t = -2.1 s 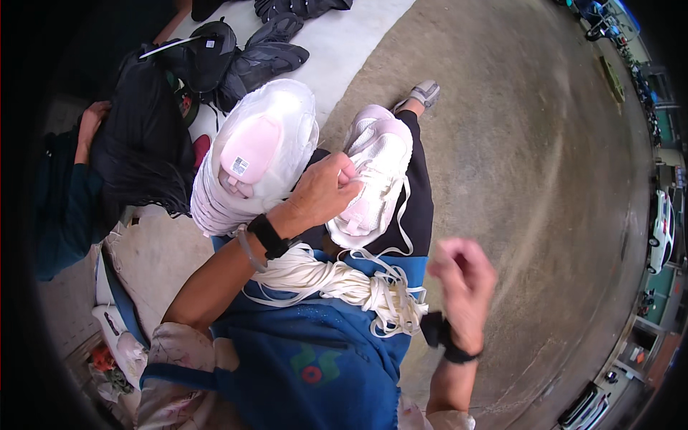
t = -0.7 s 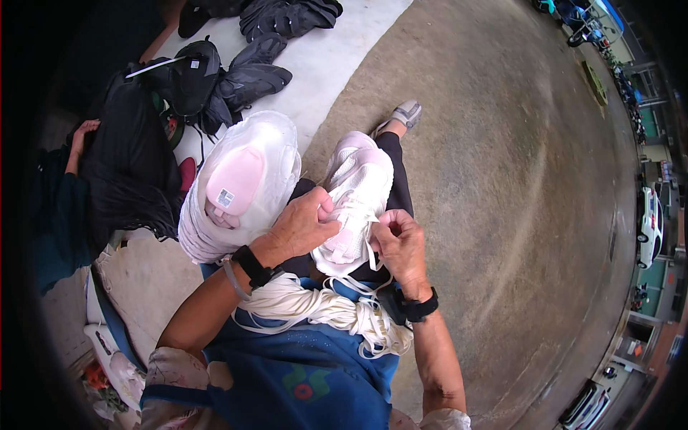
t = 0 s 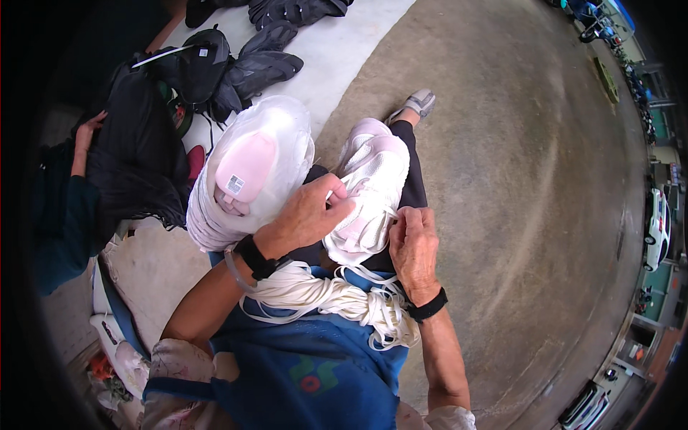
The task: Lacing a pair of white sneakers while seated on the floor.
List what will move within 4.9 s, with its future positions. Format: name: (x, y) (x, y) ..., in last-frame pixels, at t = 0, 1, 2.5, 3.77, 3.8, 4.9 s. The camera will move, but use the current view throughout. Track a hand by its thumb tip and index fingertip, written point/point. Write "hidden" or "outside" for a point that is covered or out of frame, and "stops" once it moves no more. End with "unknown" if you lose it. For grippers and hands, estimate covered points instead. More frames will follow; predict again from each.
white and pink sneaker upper: (369, 196) (366, 194) (363, 185) (360, 172) (360, 171) (362, 191)
white shoelace: (370, 206) (368, 206) (359, 199) (350, 182) (350, 181) (371, 230)
left hand: (346, 209)/(339, 194) (331, 213)/(328, 211) (323, 186)/(319, 191) (308, 182)/(313, 166) (308, 182)/(314, 167) (334, 310)/(345, 307)
right hand: (398, 224)/(401, 215) (396, 220)/(395, 217) (337, 200)/(337, 199) (328, 195)/(333, 195) (329, 196)/(334, 197) (379, 261)/(353, 262)

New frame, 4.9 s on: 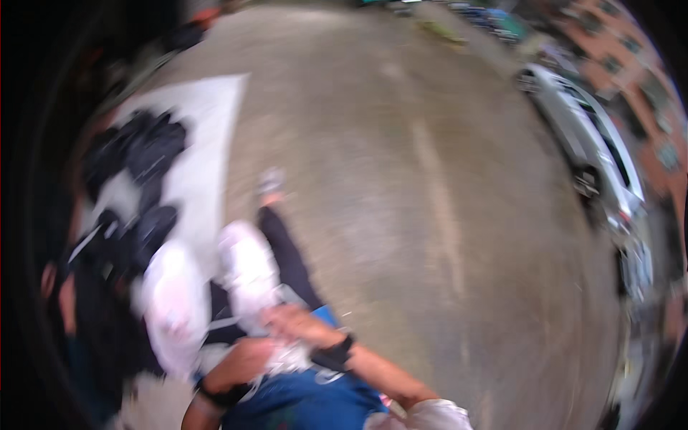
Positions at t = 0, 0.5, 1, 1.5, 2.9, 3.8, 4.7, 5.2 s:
white shoelace: (258, 296) (246, 286) (252, 283) (251, 284) (249, 282) (257, 283) (254, 281) (252, 280)
left hand: (271, 362)/(278, 357) (280, 368)/(280, 364) (244, 285)/(240, 281) (238, 286)/(240, 290) (240, 289)/(234, 279) (251, 290)/(240, 283) (245, 290)/(238, 284) (245, 289)/(240, 288)
right hand: (274, 312)/(266, 325) (267, 334)/(267, 343) (261, 329)/(263, 337) (262, 323)/(261, 329) (272, 292)/(273, 280) (273, 285)/(282, 277) (277, 294)/(279, 278) (276, 303)/(261, 293)

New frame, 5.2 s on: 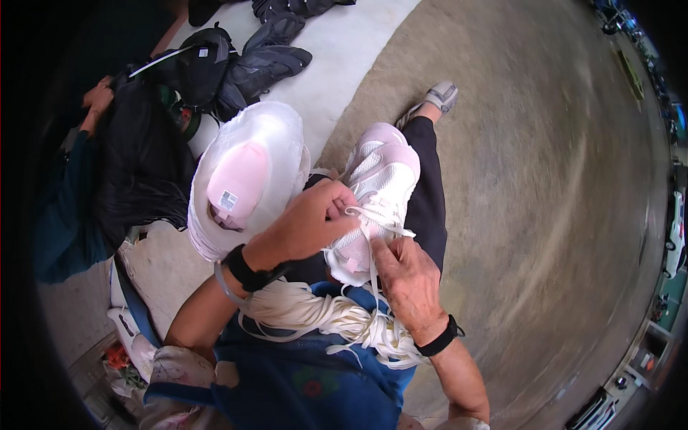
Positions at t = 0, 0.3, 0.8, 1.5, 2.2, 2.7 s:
left hand: (357, 224)/(350, 216) (349, 212)/(348, 205) (346, 207)/(349, 217) stops
right hand: (384, 264)/(376, 243) (385, 260)/(378, 246) (366, 272)/(365, 265) (379, 286)/(376, 276) (402, 236)/(405, 230) (367, 251)/(382, 243)

